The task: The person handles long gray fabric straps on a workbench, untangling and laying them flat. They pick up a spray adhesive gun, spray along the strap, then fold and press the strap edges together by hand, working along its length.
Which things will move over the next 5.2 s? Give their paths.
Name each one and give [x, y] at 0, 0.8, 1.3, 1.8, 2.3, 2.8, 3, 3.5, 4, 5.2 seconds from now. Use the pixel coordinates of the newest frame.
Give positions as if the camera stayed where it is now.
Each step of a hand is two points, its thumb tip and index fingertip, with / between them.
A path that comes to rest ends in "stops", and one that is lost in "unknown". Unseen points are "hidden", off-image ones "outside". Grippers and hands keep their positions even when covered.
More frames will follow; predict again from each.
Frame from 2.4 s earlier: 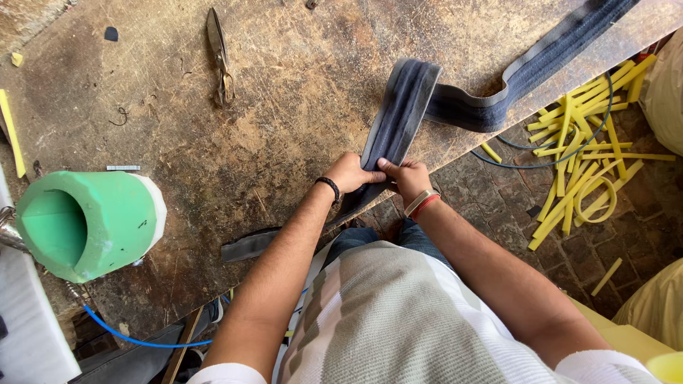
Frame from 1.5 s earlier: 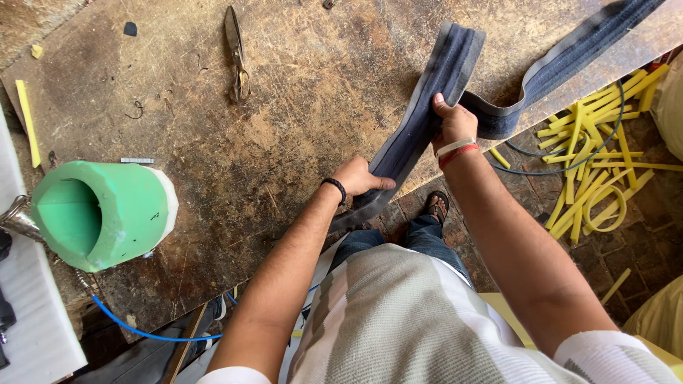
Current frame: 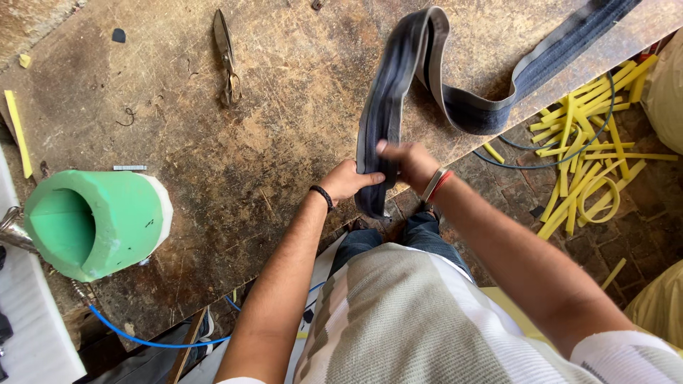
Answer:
wide blue-gray fabric strap with striped back: [403, 59] [392, 72] [396, 67] [404, 66] [398, 73] [406, 72] [390, 76] [382, 70] [383, 64] [388, 112]
left hand: [382, 179]/[382, 175] [379, 189]/[378, 180] [390, 187]/[385, 177] [387, 197]/[380, 195] [368, 186]/[364, 189] [333, 204]/[336, 203] [329, 178]/[338, 176] [295, 211]/[296, 212] [209, 237]/[197, 242] [291, 200]/[283, 195]
right hand: [382, 145]/[376, 154] [383, 119]/[381, 127] [395, 104]/[395, 111] [409, 71]/[410, 78] [362, 158]/[363, 161] [378, 95]/[376, 89] [344, 145]/[343, 138] [369, 96]/[361, 97] [380, 73]/[375, 72] [430, 67]/[421, 68]

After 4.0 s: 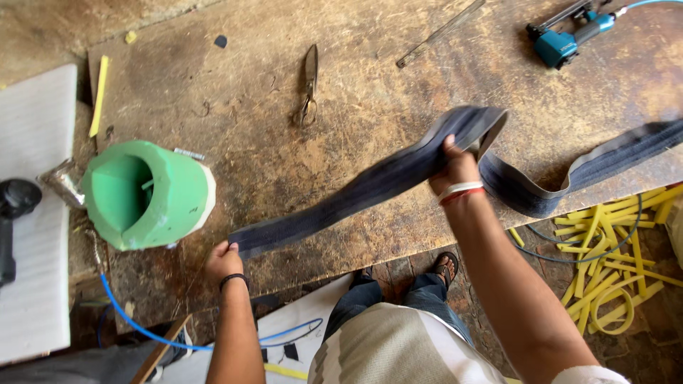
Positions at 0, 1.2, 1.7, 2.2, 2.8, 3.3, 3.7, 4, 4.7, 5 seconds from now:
wide blue-gray fabric strap with striped back: [454, 128] [445, 170] [456, 186] [492, 190] [480, 184] [483, 174] [480, 180] [486, 192] [434, 162] [392, 176]
left hand: [238, 238]/[224, 240] [329, 225]/[320, 218] [405, 198]/[394, 162] [413, 217]/[403, 208] [436, 181]/[419, 152] [367, 196]/[357, 195] [451, 182]/[436, 148] [465, 203]/[450, 197] [331, 185]/[313, 171] [494, 188]/[476, 176]
right hand: [451, 135]/[443, 133] [496, 142]/[486, 141] [491, 174]/[479, 172] [569, 157]/[555, 155] [516, 161]/[493, 161] [628, 139]/[615, 136] [546, 155]/[523, 153] [575, 145]/[551, 143] [623, 123]/[611, 119] [526, 153]/[510, 148]

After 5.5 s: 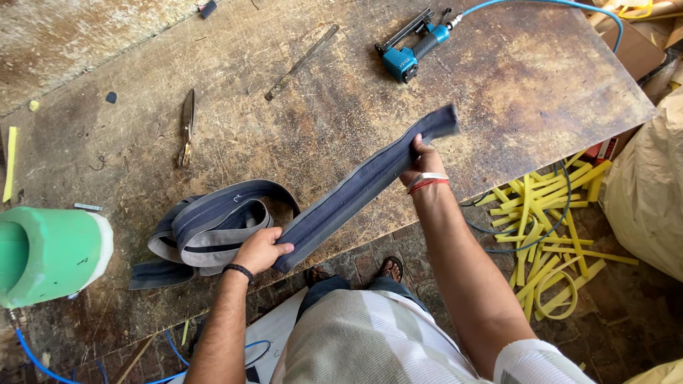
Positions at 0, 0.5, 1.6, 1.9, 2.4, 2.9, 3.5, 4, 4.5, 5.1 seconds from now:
wide blue-gray fabric strap with striped back: [235, 219] [237, 219] [250, 211] [235, 222] outside outside outside outside outside outside
left hand: [292, 248]/[287, 245] [241, 234]/[239, 234] [199, 237]/[208, 234] [199, 262]/[196, 253] outside outside outside outside outside outside
right hand: [419, 131]/[412, 131] [406, 122]/[403, 122] [230, 214]/[256, 205] [208, 247]/[217, 241] outside outside outside outside outside outside

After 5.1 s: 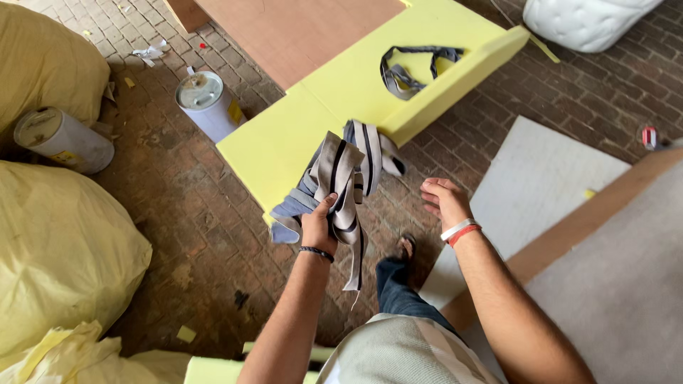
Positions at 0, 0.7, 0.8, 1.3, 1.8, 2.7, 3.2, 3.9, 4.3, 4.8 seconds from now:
wide blue-gray fabric strap with striped back: [326, 190] [333, 108] [330, 117] [330, 117] [330, 117] [330, 117] [330, 117] hidden hidden hidden
narrow gray fabric strap with dark edge: [411, 73] [411, 73] [411, 73] [421, 60] [419, 22] [495, 165] [540, 289] outside outside hidden
left hand: [332, 196]/[330, 192] [360, 98]/[353, 101] [372, 94]/[370, 97] [420, 75]/[413, 86] [411, 24]/[399, 15] [592, 249]/[595, 255] outside outside outside unknown
right hand: [428, 185]/[428, 182] [454, 80]/[451, 82] [453, 70]/[449, 73] [462, 44]/[459, 49] [422, 21]/[420, 35] [408, 132]/[413, 134] [349, 180]/[345, 186] outside outside outside

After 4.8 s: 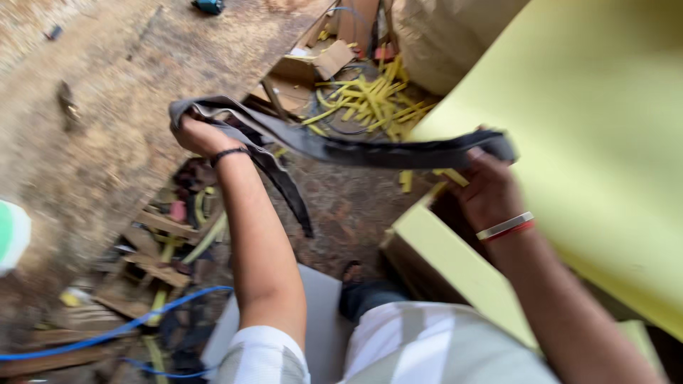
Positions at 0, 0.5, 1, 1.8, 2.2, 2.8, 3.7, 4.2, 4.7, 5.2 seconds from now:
narrow gray fabric strap with dark edge: [309, 144] [247, 60] [157, 16] outside outside outside [135, 66] [135, 100] [122, 91] [105, 123]
left hand: [178, 103]/[189, 102] [154, 114]/[157, 110] [35, 128]/[26, 107] [165, 111]/[163, 100] [173, 117]/[172, 109] [186, 108]/[176, 99] [88, 215]/[72, 206] [147, 229]/[135, 223] [76, 251]/[53, 243] [80, 265]/[51, 259]
right hand: [474, 153]/[478, 129] [409, 47]/[410, 43] [312, 13]/[320, 9] outside outside [248, 49]/[240, 47] [238, 83]/[230, 65] [195, 131]/[191, 131] [202, 129]/[200, 131] [214, 132]/[209, 131]

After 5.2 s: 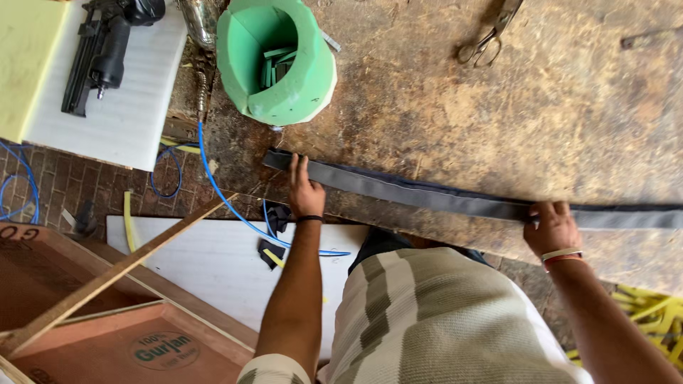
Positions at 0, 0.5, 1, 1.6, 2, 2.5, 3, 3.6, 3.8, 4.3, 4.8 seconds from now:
narrow gray fabric strap with dark edge: [496, 208] [497, 206] [572, 203] [572, 203] [572, 203] [590, 209] outside outside stops
left hand: [312, 178]/[305, 155] [300, 184]/[285, 160] [301, 160]/[282, 143] [646, 245]/[668, 222] outside outside outside [660, 330]/[641, 313] [621, 345]/[605, 329] outside/[671, 350] outside/[645, 334]
right hand: [531, 222]/[531, 210] [487, 235]/[494, 222] [550, 269]/[560, 259] outside outside outside outside outside outside outside outside

